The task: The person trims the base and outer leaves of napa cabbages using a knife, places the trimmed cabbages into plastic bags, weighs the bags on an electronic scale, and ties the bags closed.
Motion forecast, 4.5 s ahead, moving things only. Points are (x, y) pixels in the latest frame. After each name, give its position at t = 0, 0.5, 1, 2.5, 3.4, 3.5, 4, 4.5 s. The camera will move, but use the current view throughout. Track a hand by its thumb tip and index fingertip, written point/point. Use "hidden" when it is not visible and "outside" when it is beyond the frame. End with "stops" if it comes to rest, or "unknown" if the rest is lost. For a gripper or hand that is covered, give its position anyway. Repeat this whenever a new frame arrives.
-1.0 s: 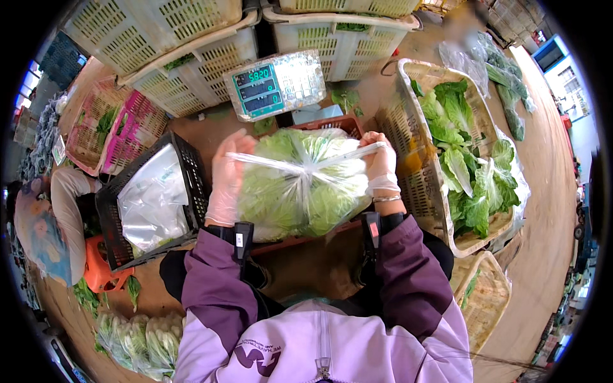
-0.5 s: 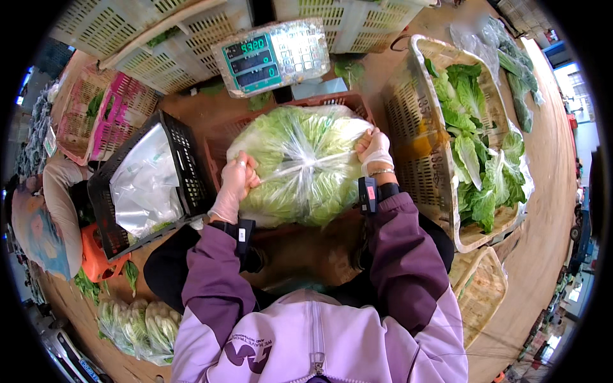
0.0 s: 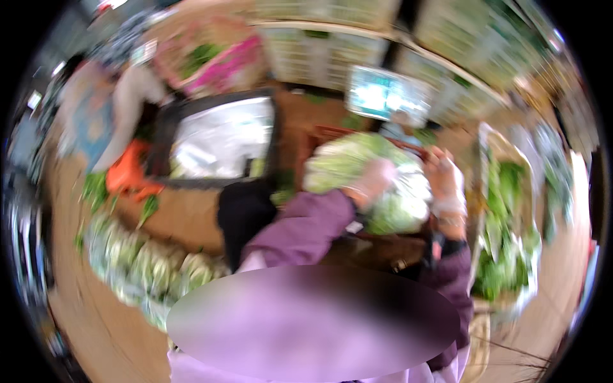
clear plastic bag of napa cabbages: (367, 182) (368, 181) (359, 177) (127, 345) (140, 323) stops
reddish-brown plastic crate: (316, 148) (316, 148) (316, 148) (316, 148) (358, 188) (357, 180) (383, 176) (364, 194)
left hand: (396, 180)/(392, 178) (399, 178)/(394, 177) (413, 186)/(409, 185) (98, 354)/(100, 351) (155, 325)/(154, 325) (157, 329)/(154, 328) (205, 328)/(206, 324) (188, 322)/(187, 324)
right hand: (446, 159)/(444, 155) (442, 168)/(438, 160) (447, 194)/(437, 201) (150, 213)/(155, 212) (379, 182)/(374, 191) (383, 187)/(384, 195) (386, 192)/(391, 187) (328, 238)/(329, 225)

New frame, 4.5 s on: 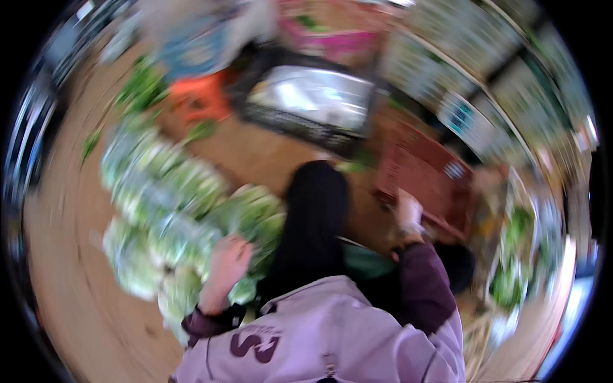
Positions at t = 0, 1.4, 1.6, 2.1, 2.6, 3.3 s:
reddish-brown plastic crate: (426, 179) (426, 177) (426, 179) (435, 189) stops
left hand: (249, 246)/(244, 250) (404, 203)/(405, 201) (403, 202)/(406, 200) (455, 227)/(463, 218) (416, 189)/(410, 186) (329, 104)/(326, 91)
right hand: (394, 204)/(398, 193) (430, 368)/(429, 365) (413, 382)/(410, 381) (448, 355)/(445, 351) (462, 277)/(460, 275) (448, 281)/(447, 283)

